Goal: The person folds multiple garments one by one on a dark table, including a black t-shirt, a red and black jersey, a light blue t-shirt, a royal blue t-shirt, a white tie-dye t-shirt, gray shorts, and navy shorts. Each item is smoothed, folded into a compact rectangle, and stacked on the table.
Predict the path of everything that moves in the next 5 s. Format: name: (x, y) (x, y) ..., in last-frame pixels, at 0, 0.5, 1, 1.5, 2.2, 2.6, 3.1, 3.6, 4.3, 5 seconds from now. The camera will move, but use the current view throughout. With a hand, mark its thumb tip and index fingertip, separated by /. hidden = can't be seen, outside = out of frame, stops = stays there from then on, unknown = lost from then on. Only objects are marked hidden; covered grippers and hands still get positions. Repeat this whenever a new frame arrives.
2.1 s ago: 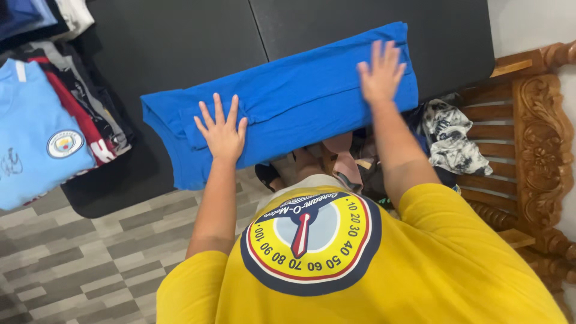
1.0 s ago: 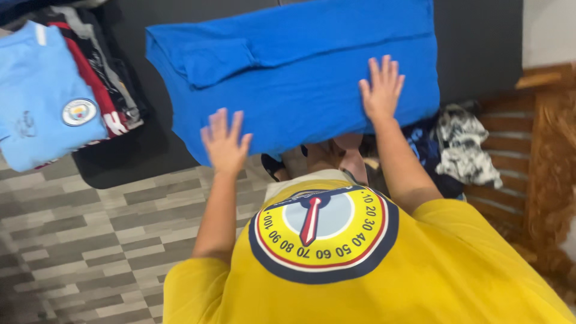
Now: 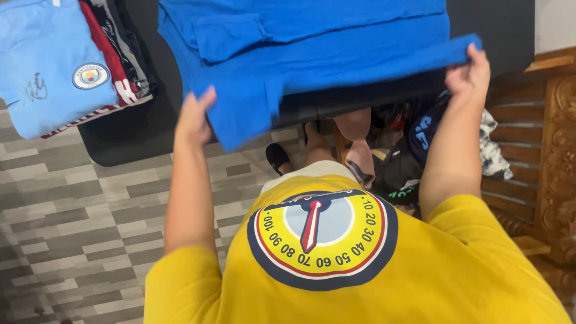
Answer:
royal blue Lee t-shirt: (311, 45) (313, 31) (298, 50) (323, 62) (260, 62) (273, 63) (206, 88) (191, 87) (212, 78) outside
left hand: (213, 94)/(214, 80) (236, 65)/(200, 36) (275, 75)/(236, 55) (300, 81)/(269, 52) (299, 82)/(296, 47) (300, 99)/(297, 65) (202, 84)/(199, 74) (220, 93)/(188, 76) (210, 100)/(178, 73) outside
right hand: (474, 41)/(473, 35) (265, 68)/(261, 45) (350, 44)/(357, 22) (430, 41)/(456, 21) (311, 62)/(316, 35) (359, 70)/(369, 53) (228, 108)/(220, 75) (223, 70)/(229, 57) (256, 100)/(260, 74) (72, 133)/(69, 117)

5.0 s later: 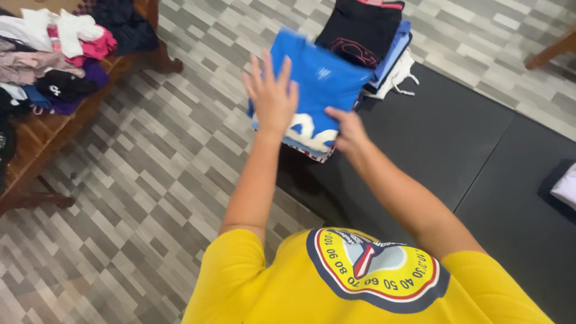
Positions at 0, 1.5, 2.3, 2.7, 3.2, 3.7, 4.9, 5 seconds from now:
royal blue Lee t-shirt: (311, 90) hidden hidden (266, 50) stops
white tie-dye t-shirt: outside outside outside (472, 292) (408, 217) (413, 245) (388, 247) (383, 246)
black plastic hanger: hidden hidden hidden hidden (461, 200) (469, 223) (486, 312) outside
left hand: (297, 86)/(290, 59) outside/(413, 317) outside (493, 322)/outside (373, 248)/(387, 225) (425, 208)/(423, 198) (451, 245)/(450, 242) (461, 259)/(460, 257)
right hand: (326, 110)/(323, 102) outside outside outside/(508, 313) (454, 244)/(457, 234) (481, 271)/(482, 268) outside outside

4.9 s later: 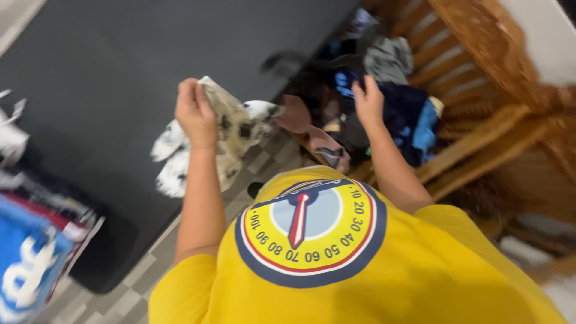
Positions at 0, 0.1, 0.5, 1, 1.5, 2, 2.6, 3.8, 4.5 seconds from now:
white tie-dye t-shirt: (220, 133) (217, 139) (255, 128) (242, 46) (138, 24) (145, 40) outside (171, 49) (195, 68)
black plastic hanger: (311, 67) (394, 79) hidden hidden hidden hidden hidden hidden hidden
left hand: (199, 85)/(198, 84) (213, 83)/(213, 82) (340, 102)/(339, 91) (112, 112)/(114, 100) (119, 113)/(107, 120) (124, 138)/(128, 132) outside (117, 142)/(114, 148) (53, 87)/(50, 90)
right hand: (355, 85)/(360, 82) (383, 92)/(387, 94) (332, 132)/(334, 105) (232, 10)/outside (222, 15)/(223, 6) (247, 18)/(246, 9) outside (290, 20)/(292, 14) outside

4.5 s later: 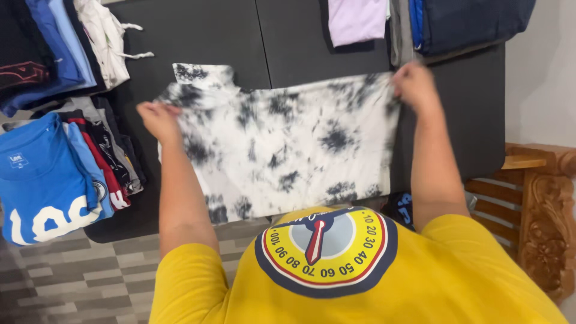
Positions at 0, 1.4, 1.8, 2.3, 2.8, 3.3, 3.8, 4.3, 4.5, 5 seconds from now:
white tie-dye t-shirt: (284, 144) (287, 117) (285, 120) (296, 133) (286, 112) (305, 110) (301, 101) (296, 110) (290, 118) (289, 107)
left hand: (158, 100)/(154, 101) (195, 178)/(186, 175) (196, 123)/(175, 106) (201, 75)/(196, 76) (164, 29)/(162, 31) (229, 147)/(224, 142) (231, 138)/(226, 133) (201, 106)/(195, 95) (194, 117)/(179, 105) (180, 68)/(171, 63)
right hand: (389, 76)/(391, 75) (393, 137)/(402, 132) (386, 87)/(393, 74) (375, 63)/(375, 63) (387, 31)/(390, 30) (394, 107)/(398, 96) (264, 121)/(258, 111) (341, 72)/(342, 58) (370, 71)/(371, 54) (389, 32)/(391, 29)

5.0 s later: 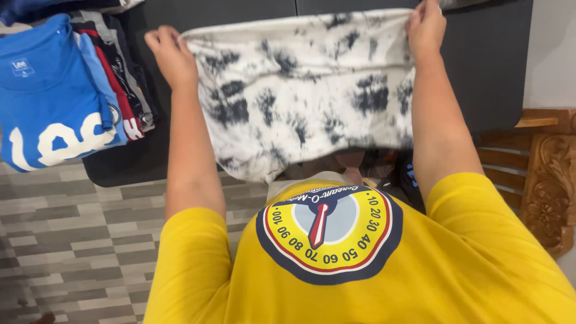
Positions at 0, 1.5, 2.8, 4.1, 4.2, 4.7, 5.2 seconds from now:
white tie-dye t-shirt: (301, 90) (303, 46) (282, 75) (212, 88) (213, 86) (157, 94) outside
left hand: (183, 40)/(173, 33) (226, 33)/(221, 29) (302, 82)/(284, 60) (194, 90)/(181, 76) (194, 87)/(180, 72) (149, 66)/(179, 43) outside
right hand: (416, 12)/(419, 9) (396, 32)/(400, 16) (368, 59)/(386, 28) (244, 76)/(261, 50) (245, 79)/(262, 64) (195, 127)/(176, 100) outside

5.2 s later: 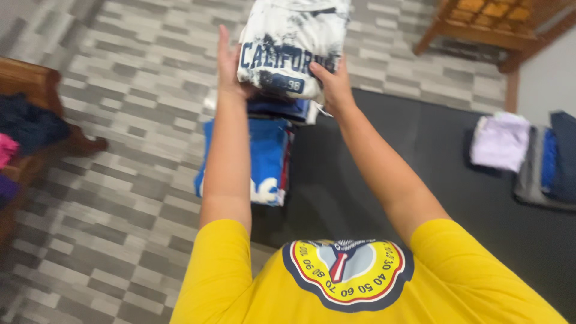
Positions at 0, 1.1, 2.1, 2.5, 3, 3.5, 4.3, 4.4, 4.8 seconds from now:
white tie-dye t-shirt: (290, 47) (238, 92) stops
gray shorts: hidden outside outside outside outside (519, 318) (376, 222) (365, 233) (379, 249)
light blue and navy garment: hidden hidden (393, 253) (373, 317) outside hidden hidden hidden hidden
left hand: (226, 32)/(211, 26) (388, 235)/(393, 219) (398, 287)/(385, 278) outside outside (448, 304)/(459, 297) (351, 218)/(351, 189) (361, 218)/(354, 187) (381, 207)/(391, 215)
right hand: (313, 68)/(324, 49) (424, 272)/(425, 267) outside (445, 311)/(443, 306) outside outside (355, 231)/(358, 212) (359, 238)/(363, 220) (408, 241)/(415, 232)

